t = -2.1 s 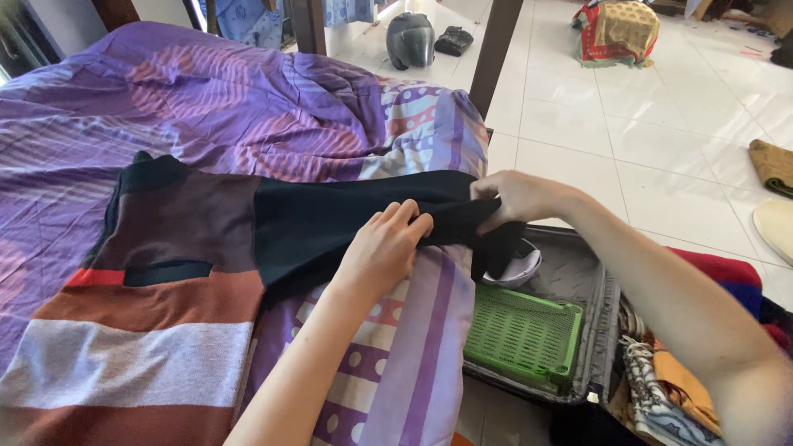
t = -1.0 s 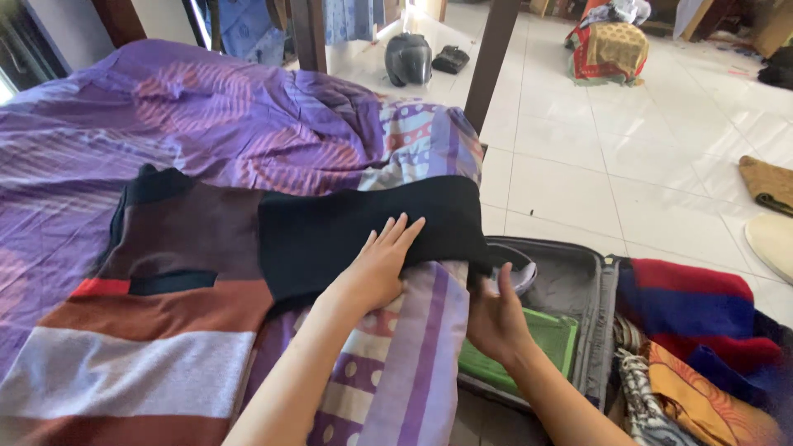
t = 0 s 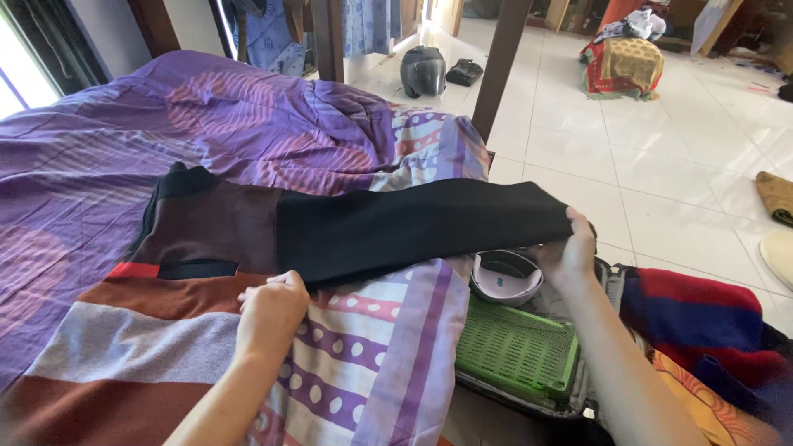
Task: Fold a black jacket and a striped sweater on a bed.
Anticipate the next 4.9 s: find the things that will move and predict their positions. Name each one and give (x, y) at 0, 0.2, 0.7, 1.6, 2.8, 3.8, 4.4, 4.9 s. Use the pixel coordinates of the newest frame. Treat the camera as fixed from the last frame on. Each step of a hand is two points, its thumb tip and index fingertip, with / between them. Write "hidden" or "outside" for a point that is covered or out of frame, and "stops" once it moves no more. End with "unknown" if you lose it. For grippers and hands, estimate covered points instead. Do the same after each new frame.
striped sweater with black sleeves: (204, 291) (204, 286) (213, 308) (223, 275) (153, 301) (151, 297) (108, 401) (110, 423)
left hand: (274, 289)/(268, 276) (280, 284)/(275, 290) (217, 237)/(193, 218) (183, 193)/(148, 178) outside outside outside outside
right hand: (571, 209)/(547, 202) (572, 205)/(551, 205) (563, 220)/(556, 213) (594, 228)/(583, 215) (260, 257)/(236, 239) (266, 292)/(235, 255) (263, 242)/(253, 209) (262, 215)/(224, 205)

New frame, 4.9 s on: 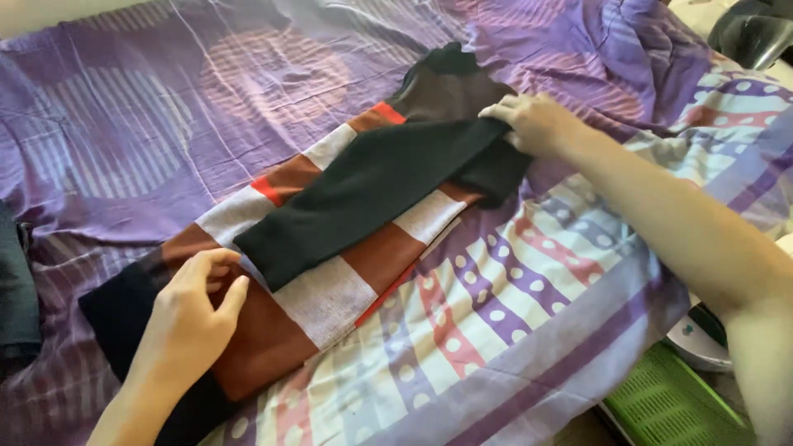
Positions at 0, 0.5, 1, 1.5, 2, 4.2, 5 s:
striped sweater with black sleeves: (328, 235) (342, 240) (325, 203) (345, 214) (349, 206) (359, 217) (346, 219)
left hand: (239, 280)/(237, 256) (271, 186)/(280, 161) (147, 10)/(148, 1) unknown
right hand: (506, 137)/(481, 113) (509, 124)/(503, 114) (447, 116)/(456, 87) (420, 171)/(416, 114) (417, 147)/(419, 96) (477, 166)/(438, 140) (314, 319)/(258, 296)

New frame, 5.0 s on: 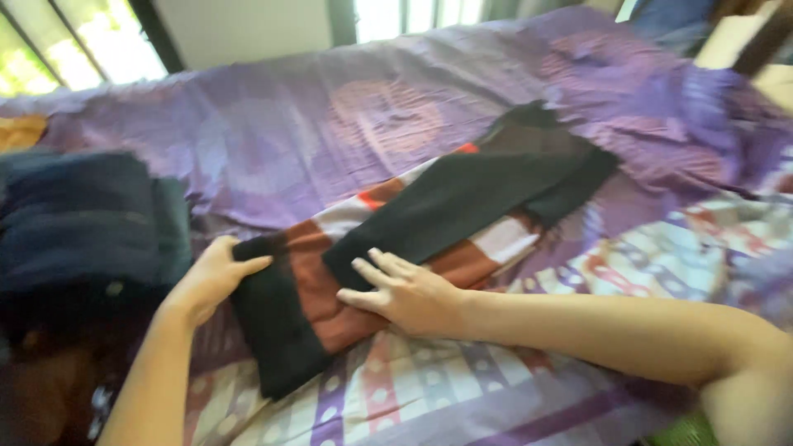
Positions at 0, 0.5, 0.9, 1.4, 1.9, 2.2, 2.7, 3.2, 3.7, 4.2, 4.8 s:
striped sweater with black sleeves: (421, 235) (471, 279) (523, 314) (530, 361) (552, 413) (539, 389) (533, 284) (516, 204) (510, 218) (505, 226) (519, 220)
left hand: (268, 261)/(260, 252) (240, 395)/(272, 374) unknown
right hand: (381, 319)/(340, 286) outside/(451, 405) outside outside outside outside (613, 312)/(590, 291) (593, 185)/(576, 178) (577, 196)/(570, 150) (574, 200)/(560, 150) (578, 194)/(572, 150)

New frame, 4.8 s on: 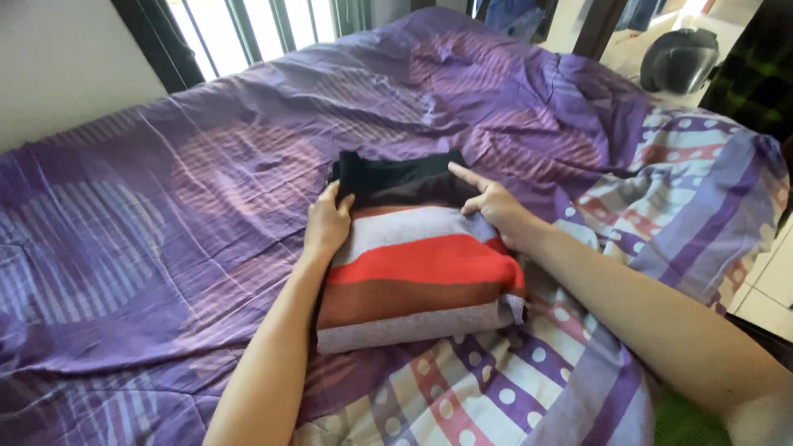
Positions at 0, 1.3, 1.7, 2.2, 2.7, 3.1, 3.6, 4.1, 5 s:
striped sweater with black sleeves: (419, 254) (403, 255) (419, 339) (387, 289) (328, 276) (353, 295) (353, 308) (384, 252) (389, 296)
left hand: (349, 191)/(338, 177) (387, 322)/(396, 288) outside/(384, 438) (260, 289)/(271, 265) (253, 153)/(248, 155) (299, 249)/(280, 248) (301, 254)/(297, 238) unknown
right hand: (466, 215)/(449, 169) (497, 317)/(460, 279) (576, 383)/(519, 354) (483, 280)/(452, 256) (438, 230)/(419, 234) (460, 202)/(462, 191) (426, 222)/(432, 221) (433, 223)/(428, 219) (436, 225)/(437, 211)

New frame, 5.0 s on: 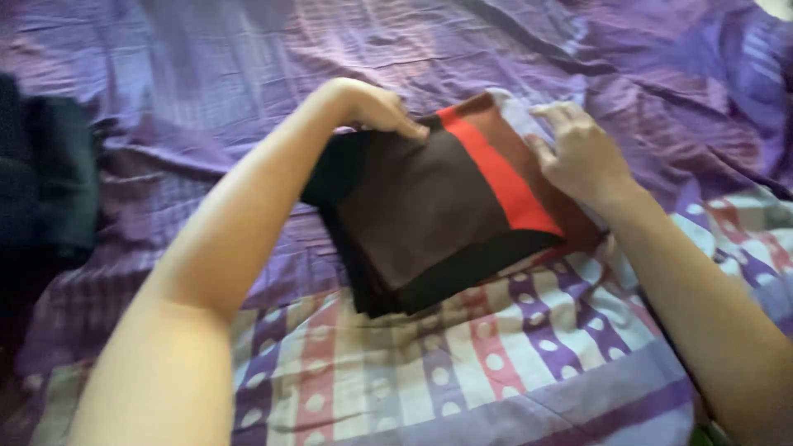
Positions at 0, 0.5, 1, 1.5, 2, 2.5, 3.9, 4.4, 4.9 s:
striped sweater with black sleeves: (452, 198) (433, 211) (439, 161) (424, 137) (423, 261) (431, 219) (439, 192) (420, 204) (423, 209)
left hand: (424, 136)/(399, 131) (354, 158)/(349, 159) (386, 120)/(434, 87) (403, 216)/(419, 201) (334, 273)/(372, 240) (362, 245)/(378, 233) (370, 190)/(365, 215) (348, 153)/(360, 192) (367, 176)/(347, 197)
right hand: (528, 146)/(534, 135) (474, 124)/(497, 112) (551, 176)/(552, 175) (525, 185)/(500, 156) (521, 266)/(478, 224) (509, 297)/(470, 262) (521, 204)/(505, 205) (515, 184)/(507, 199) (502, 180)/(535, 160)

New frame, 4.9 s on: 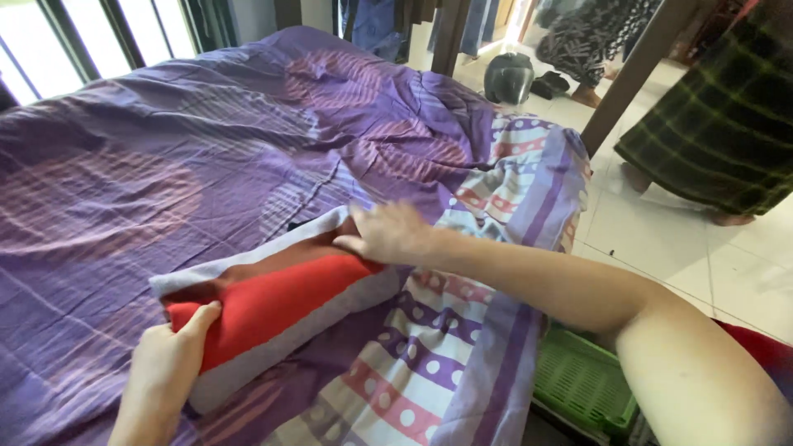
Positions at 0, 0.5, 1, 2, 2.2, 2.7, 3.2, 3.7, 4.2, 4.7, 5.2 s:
striped sweater with black sleeves: (285, 304) (284, 309) (282, 325) (226, 242) (252, 274) (269, 267) (257, 272) (260, 270) (252, 275) (241, 262) (241, 311)
left hand: (210, 308)/(199, 340) (204, 306)/(212, 334) (276, 276)/(248, 249) (186, 329)/(177, 316) (230, 323)/(223, 313) (260, 313)/(266, 261) (265, 323)/(272, 279) (257, 308)/(245, 301) (246, 309)/(232, 309) (221, 317)/(204, 272) unknown
right hand: (337, 241)/(352, 212) (260, 279)/(284, 251) (285, 289)/(268, 260) (301, 234)/(287, 213) (337, 301)/(324, 272) (341, 284)/(329, 249) (348, 254)/(338, 243) (352, 259)/(339, 252) (330, 326)/(312, 267) (319, 260)/(297, 230) (335, 246)/(325, 187)

